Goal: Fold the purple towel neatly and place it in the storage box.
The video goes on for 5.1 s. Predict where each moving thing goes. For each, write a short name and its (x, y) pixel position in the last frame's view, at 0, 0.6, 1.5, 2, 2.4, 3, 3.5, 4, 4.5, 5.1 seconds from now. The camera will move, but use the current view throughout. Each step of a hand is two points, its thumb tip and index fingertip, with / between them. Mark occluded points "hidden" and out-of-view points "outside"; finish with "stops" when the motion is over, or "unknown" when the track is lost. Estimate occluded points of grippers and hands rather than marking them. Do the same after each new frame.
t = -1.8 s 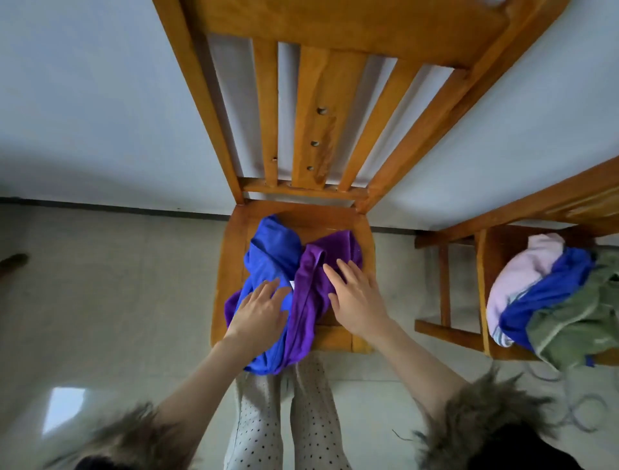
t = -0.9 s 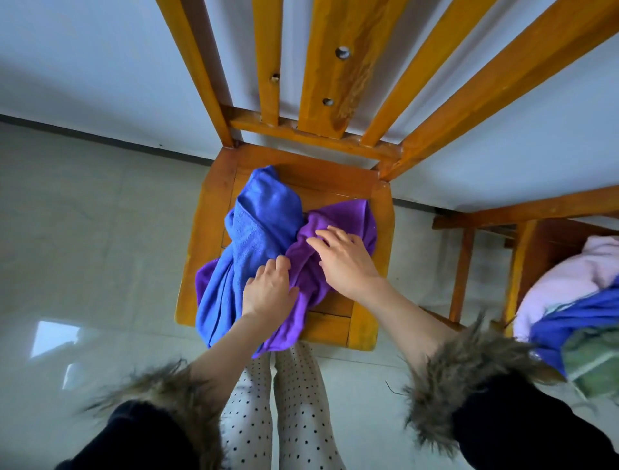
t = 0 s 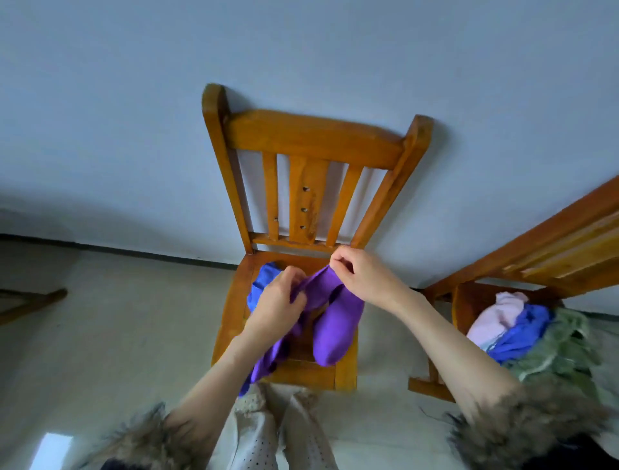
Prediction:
purple towel: (324, 305) (326, 224) outside outside outside outside outside outside outside outside
left hand: (301, 292)/(305, 279) (254, 178)/(257, 178) unknown
right hand: (330, 260)/(329, 267) (359, 133)/(378, 153) unknown

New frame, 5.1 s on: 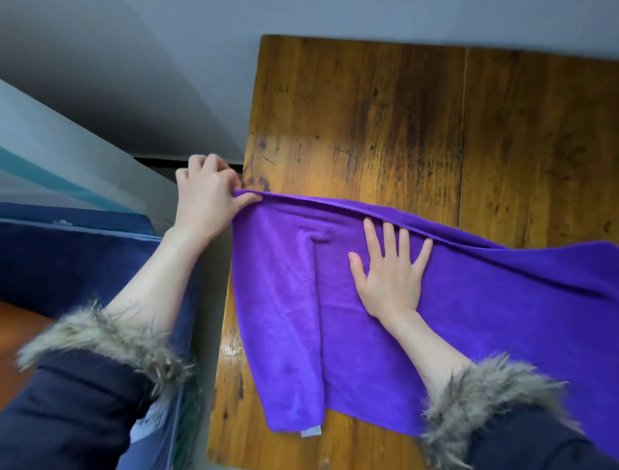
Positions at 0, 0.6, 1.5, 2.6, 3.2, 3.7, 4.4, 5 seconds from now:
purple towel: (411, 315) (393, 313) (390, 316) (423, 319) (441, 317) (436, 318) (477, 315) (473, 325)
left hand: (259, 194)/(234, 195) (257, 156)/(231, 160) (184, 241)/(181, 238) (484, 247)/(487, 208) (517, 289)/(512, 250) (514, 307)/(523, 273) (575, 348)/(577, 304) (589, 411)/(584, 365)
right hand: (355, 254)/(370, 223) (354, 252)/(371, 220) (353, 251)/(371, 217) outside outside outside outside outside

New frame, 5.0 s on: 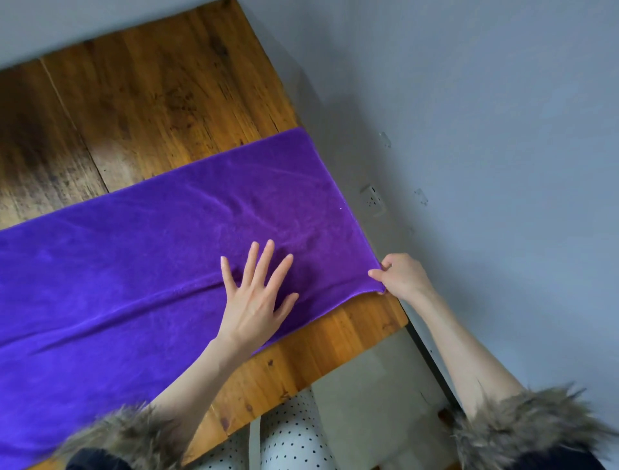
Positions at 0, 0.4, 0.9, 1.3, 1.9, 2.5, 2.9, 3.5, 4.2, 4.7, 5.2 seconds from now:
purple towel: (160, 291) (162, 285) (250, 267) (285, 250) (172, 321) (91, 360) (139, 324) (130, 254) (137, 256) (133, 259) (127, 268)
left hand: (294, 294)/(285, 260) (307, 251)/(312, 228) (355, 182)/(361, 178) (314, 91)/(325, 91) (130, 88)/(156, 84) outside (10, 347)/(37, 311) (41, 350)/(46, 323) (22, 363)/(34, 345) (9, 351)/(15, 347) outside/(2, 374)
right hand: (369, 269)/(383, 280) (402, 235)/(397, 237) (424, 209)/(411, 205) (505, 189)/(489, 190) (385, 221)/(382, 231) (90, 414)/(83, 428) (149, 387)/(154, 388) (185, 257)/(184, 261) (217, 358)/(218, 354) (218, 356)/(219, 346) (219, 352)/(219, 340)

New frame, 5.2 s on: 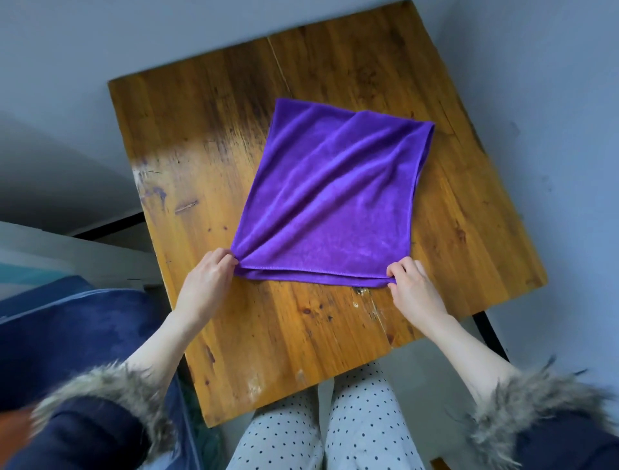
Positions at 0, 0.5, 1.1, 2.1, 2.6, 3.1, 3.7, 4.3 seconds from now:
purple towel: (334, 197) (333, 196) (362, 158) (308, 101) (341, 114) (335, 98) (349, 68) (337, 54)
left hand: (233, 270)/(235, 265) (230, 271)/(236, 263) (173, 109)/(204, 103) outside outside/(61, 47) (0, 41)/(59, 48) outside outside
right hand: (390, 279)/(387, 270) (402, 277)/(394, 271) (514, 122)/(517, 105) outside outside outside outside outside

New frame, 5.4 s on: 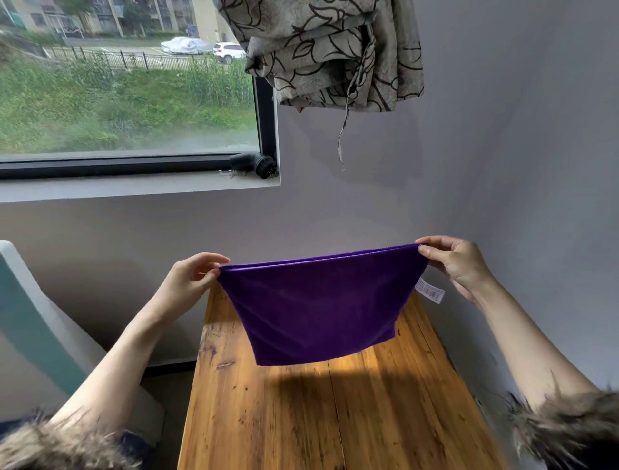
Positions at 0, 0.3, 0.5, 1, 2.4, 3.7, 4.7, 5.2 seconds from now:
purple towel: (321, 306) (329, 309) (327, 312) (329, 303) (308, 283) (313, 412) (310, 401) (310, 405)
left hand: (218, 270)/(231, 263) (221, 282)/(234, 278) (225, 287)/(235, 283) (236, 298)/(253, 292) (211, 233)/(218, 233) (232, 398)/(239, 397) (240, 362)/(236, 355) (279, 410)/(275, 386)
right hand: (420, 250)/(414, 244) (417, 246)/(414, 241) (412, 247)/(407, 242) (408, 242)/(404, 236) (394, 210)/(393, 209) (394, 387)/(391, 387) (377, 347)/(377, 345) (327, 406)/(330, 381)

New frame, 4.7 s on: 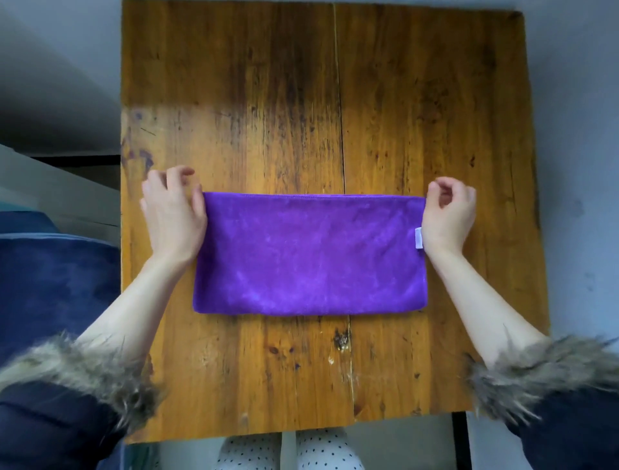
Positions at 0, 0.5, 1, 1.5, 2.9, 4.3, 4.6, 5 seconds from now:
purple towel: (311, 254) (310, 254) (312, 255) (311, 247) (362, 221) (357, 221) stops
left hand: (194, 186)/(189, 173) (263, 257)/(258, 224) (205, 262)/(190, 244) (199, 244)/(193, 251) (403, 215)/(401, 203) (368, 246)/(368, 210) (355, 232)/(363, 207) (322, 213)/(301, 189)
right hand: (437, 186)/(435, 182) (336, 259)/(344, 225) (325, 266)/(333, 231) (293, 265)/(301, 231) (406, 255)/(398, 224) (380, 207)/(388, 176) (388, 214)/(391, 182) (402, 217)/(410, 211)

